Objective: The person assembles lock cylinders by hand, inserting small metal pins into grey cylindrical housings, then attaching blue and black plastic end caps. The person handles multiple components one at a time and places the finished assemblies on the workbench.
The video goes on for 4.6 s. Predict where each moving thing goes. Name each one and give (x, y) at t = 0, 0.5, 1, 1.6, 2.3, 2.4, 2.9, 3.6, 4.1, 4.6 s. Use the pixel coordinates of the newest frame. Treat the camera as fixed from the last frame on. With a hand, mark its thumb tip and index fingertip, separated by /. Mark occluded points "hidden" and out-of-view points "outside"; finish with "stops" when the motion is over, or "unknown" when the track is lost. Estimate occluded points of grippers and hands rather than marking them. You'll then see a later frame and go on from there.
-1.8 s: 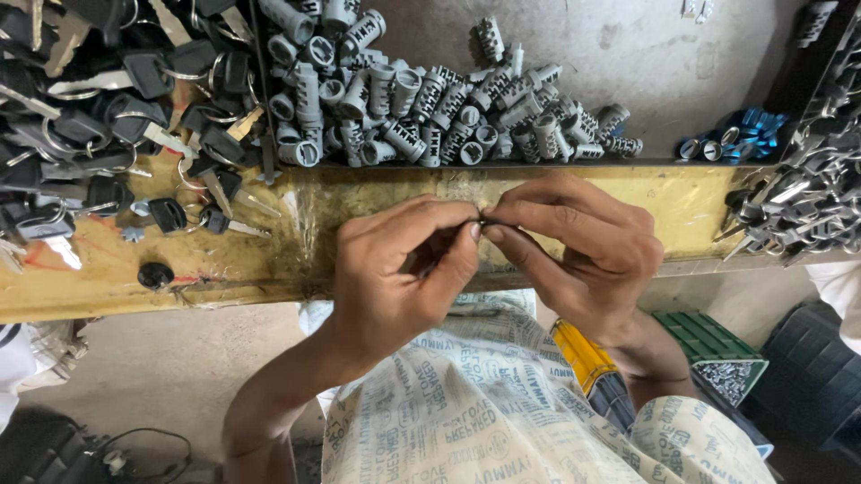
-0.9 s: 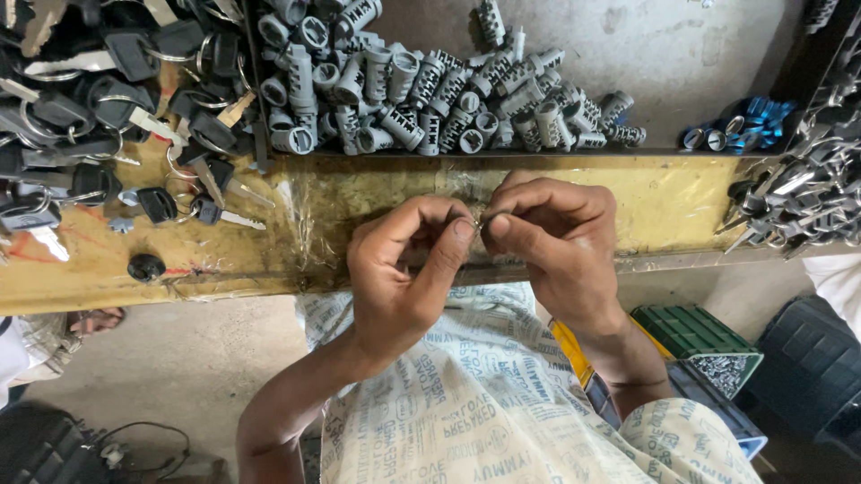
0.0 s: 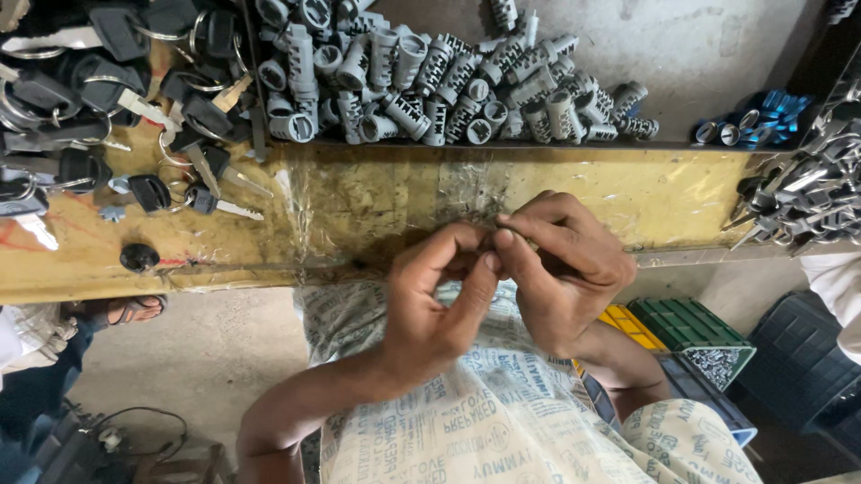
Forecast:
small metal lock part: (492, 239) (484, 237) (486, 232) (486, 233) (484, 222) (483, 219) (434, 202) (439, 190) (480, 203) (498, 221)
left hand: (494, 265)/(500, 261) (470, 251)/(476, 249) (476, 233)/(480, 231) (475, 227)/(472, 224) (478, 224)/(471, 222) (480, 225)/(473, 222) (432, 211)/(440, 212) (435, 199)/(445, 200) (466, 209)/(481, 204) (483, 222)/(492, 215)
right hand: (505, 234)/(506, 216) (508, 241)/(496, 238) (515, 231)/(497, 228) (511, 234)/(498, 233) (500, 226)/(493, 221) (496, 226)/(492, 222) (523, 196)/(526, 184) (515, 213)/(486, 205) (496, 210)/(511, 204) (499, 225)/(521, 224)

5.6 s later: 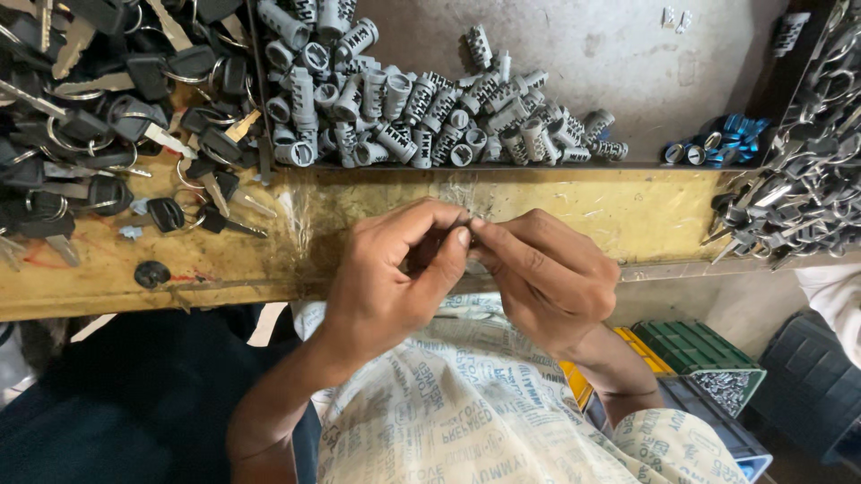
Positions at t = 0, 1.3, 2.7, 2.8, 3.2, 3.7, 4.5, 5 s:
small metal lock part: (470, 225) (441, 215) hidden hidden hidden hidden hidden hidden
grey lock cylinder: hidden outside (482, 237) (480, 239) (475, 230) (470, 233) (467, 234) (473, 242)
left hand: (464, 238)/(468, 233) (439, 220)/(448, 233) (459, 237)/(459, 241) (458, 241)/(453, 245) (454, 229)/(446, 236) (476, 239)/(466, 225) (474, 238)/(469, 226) (479, 247)/(475, 238)
right hand: (486, 244)/(483, 217) outside (470, 246)/(484, 207) (469, 246)/(481, 207) (468, 239)/(482, 206) (464, 248)/(489, 218) (681, 151)/(693, 132) (671, 139)/(672, 126)

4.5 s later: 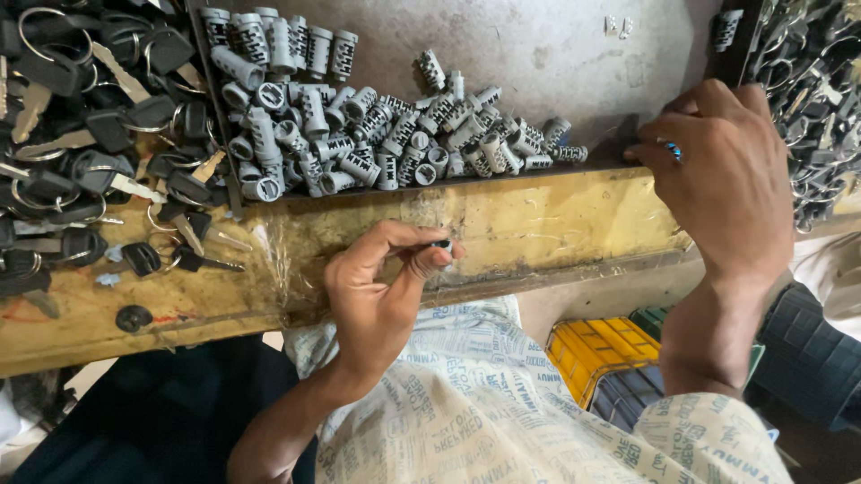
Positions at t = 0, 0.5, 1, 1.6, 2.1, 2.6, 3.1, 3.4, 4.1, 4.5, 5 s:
grey lock cylinder: (441, 246) (449, 253) (455, 256) (458, 256) (454, 251) (447, 242) (439, 296) (487, 259) (478, 265) (453, 251) (419, 241)
blue end cap: hidden hidden hidden (510, 47) (520, 45) (471, 230) (483, 244) (491, 252) (481, 262) (457, 247) (425, 238)
black-headed keys on a ring: hidden hidden hidden hidden hidden hidden hidden hidden hidden (532, 221) (496, 247)
left hand: (448, 249)/(443, 239) (455, 257)/(450, 249) (463, 260)/(459, 250) (464, 260)/(460, 251) (463, 255)/(457, 245) (451, 246)/(448, 237) (447, 271)/(443, 250) (489, 256)/(505, 254) (489, 261)/(486, 249) (464, 249)/(463, 238) (429, 246)/(432, 227)
right hand: (641, 146)/(650, 127) (630, 136)/(630, 123) (607, 102)/(612, 91) (623, 54)/(616, 47) (533, 67)/(544, 45) (488, 218)/(487, 201) (439, 310)/(455, 258) (494, 263)/(511, 263) (582, 207)/(600, 192) (525, 224)/(555, 196) (527, 246)/(479, 237)

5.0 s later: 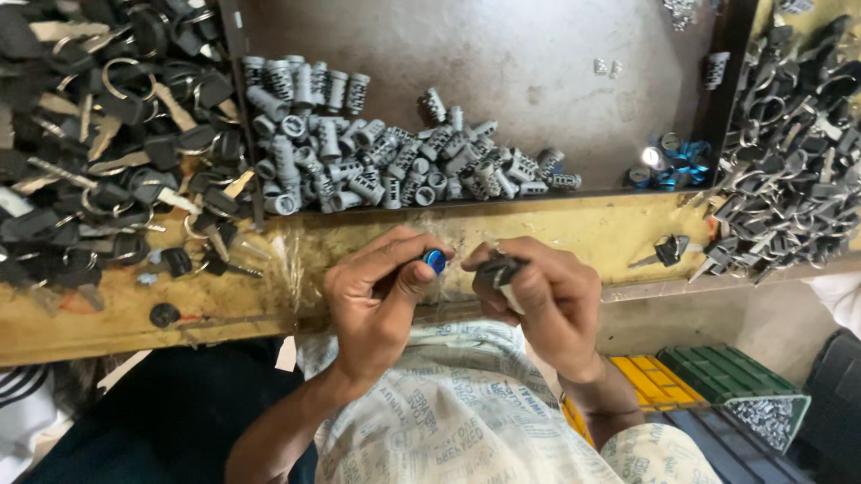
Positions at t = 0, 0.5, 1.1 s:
black-headed keys on a ring: (499, 270) (481, 273) (450, 280)
left hand: (436, 267)/(442, 250) (425, 262)/(430, 241) (419, 273)/(425, 251)
right hand: (527, 270)/(484, 261) (480, 268)/(485, 270) (482, 287)/(463, 266)

